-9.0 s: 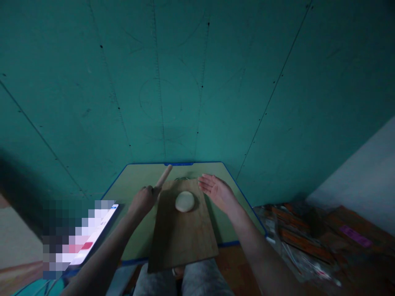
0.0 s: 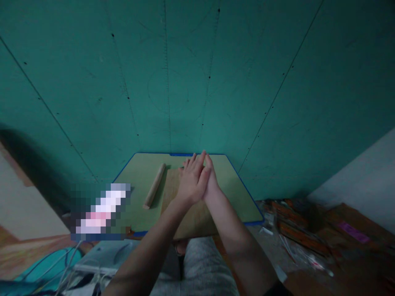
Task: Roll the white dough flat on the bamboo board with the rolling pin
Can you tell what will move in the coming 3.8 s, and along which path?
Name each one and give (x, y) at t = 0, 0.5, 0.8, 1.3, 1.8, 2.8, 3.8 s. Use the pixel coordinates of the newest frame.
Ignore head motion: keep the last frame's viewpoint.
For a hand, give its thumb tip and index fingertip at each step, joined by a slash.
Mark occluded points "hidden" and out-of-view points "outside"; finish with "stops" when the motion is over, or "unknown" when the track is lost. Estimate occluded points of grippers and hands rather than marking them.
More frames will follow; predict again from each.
wooden rolling pin: (155, 185) (156, 183) (156, 183) (186, 183) (187, 183) (188, 193) (164, 179)
left hand: (204, 165)/(203, 155) (160, 174)/(160, 174) (152, 195)/(150, 196) (169, 189)/(174, 188) (177, 177)/(175, 173) (175, 197)/(178, 189) (157, 191)/(157, 194)

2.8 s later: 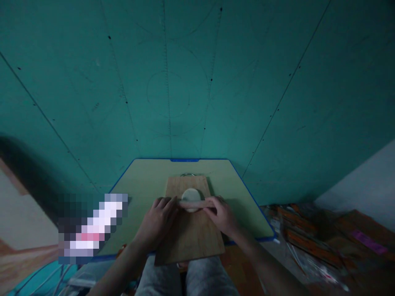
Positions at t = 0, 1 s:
wooden rolling pin: (189, 204) (164, 188)
left hand: (175, 208)/(179, 199) (156, 201)/(156, 204)
right hand: (206, 209)/(204, 203) (220, 183)/(221, 186)

